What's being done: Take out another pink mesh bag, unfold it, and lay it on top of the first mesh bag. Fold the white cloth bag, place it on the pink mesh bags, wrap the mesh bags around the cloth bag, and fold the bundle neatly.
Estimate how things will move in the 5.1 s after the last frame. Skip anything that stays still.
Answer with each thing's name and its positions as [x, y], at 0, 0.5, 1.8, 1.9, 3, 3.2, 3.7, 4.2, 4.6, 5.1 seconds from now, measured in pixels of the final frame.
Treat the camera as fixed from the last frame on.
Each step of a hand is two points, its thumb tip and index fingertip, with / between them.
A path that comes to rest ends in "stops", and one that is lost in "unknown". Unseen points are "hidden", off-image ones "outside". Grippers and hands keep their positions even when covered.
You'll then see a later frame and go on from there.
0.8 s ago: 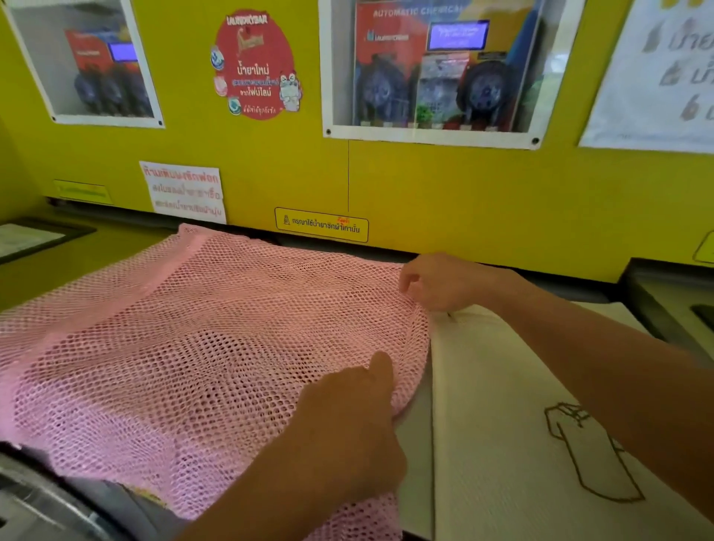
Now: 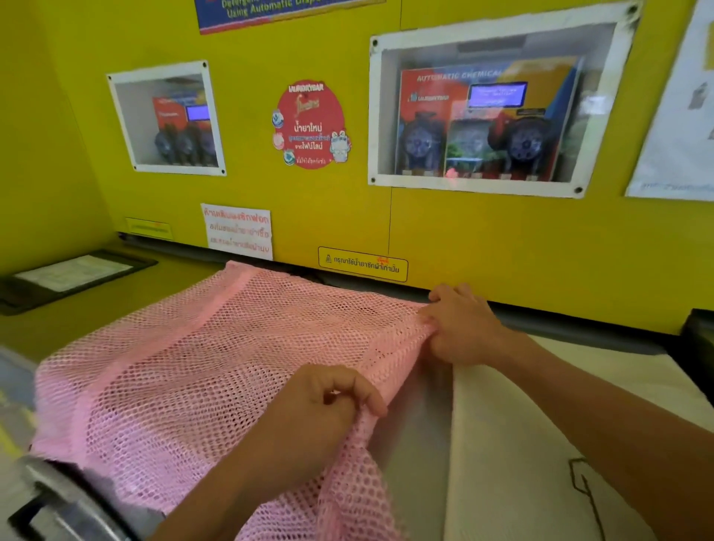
pink mesh laundry bags: [240, 385] [162, 365] [142, 331] [142, 336] [116, 371] stops
white cloth bag with shirt drawing: [558, 452] [558, 452] hidden hidden [583, 484] [530, 474] [316, 389] [145, 361] [145, 360] [90, 355]
left hand: [346, 396]/[385, 414] [202, 434]/[206, 408] [191, 334]/[202, 308] [188, 329]/[204, 306] [500, 426]/[504, 380] [460, 384]/[479, 349] [252, 317]/[269, 304] [115, 319]/[128, 300] [92, 344]/[127, 333] [47, 448]/[80, 371]
right hand: [432, 338]/[422, 328] [317, 239]/[311, 237] [220, 273]/[226, 268] [229, 296]/[239, 293] [557, 396]/[555, 372] [538, 388]/[543, 377] [358, 301]/[372, 306] [186, 293]/[200, 277] [191, 341]/[199, 325] [86, 384]/[103, 346]

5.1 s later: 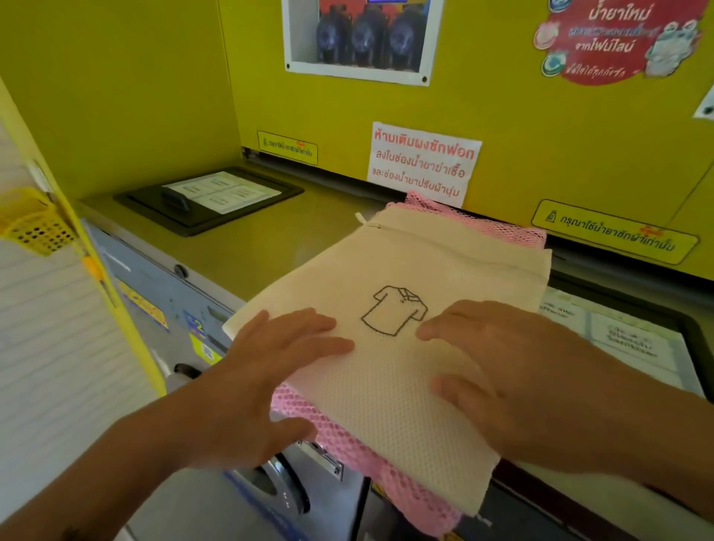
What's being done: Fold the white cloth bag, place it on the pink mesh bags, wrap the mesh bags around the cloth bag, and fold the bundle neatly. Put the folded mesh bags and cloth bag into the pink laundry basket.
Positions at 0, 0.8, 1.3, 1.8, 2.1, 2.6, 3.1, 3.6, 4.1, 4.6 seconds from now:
pink mesh laundry bags: [390, 357] [407, 327] [397, 267] [418, 258] [413, 267] [377, 292] [342, 318] [262, 444] outside outside
white cloth bag with shirt drawing: [396, 329] [412, 318] [468, 185] [461, 266] [458, 302] [454, 347] [367, 397] outside outside outside
left hand: [319, 428]/[351, 339] [317, 409]/[337, 345] [350, 209]/[376, 195] [416, 233]/[405, 219] [403, 267]/[396, 235] [277, 241]/[275, 227] [281, 321]/[262, 265] outside/[102, 435] outside outside
right hand: [416, 376]/[397, 315] [451, 440]/[395, 381] [515, 239]/[482, 203] [490, 205]/[496, 203] [438, 242]/[445, 236] [416, 252]/[419, 220] [381, 297]/[378, 238] [285, 393]/[235, 315] outside outside

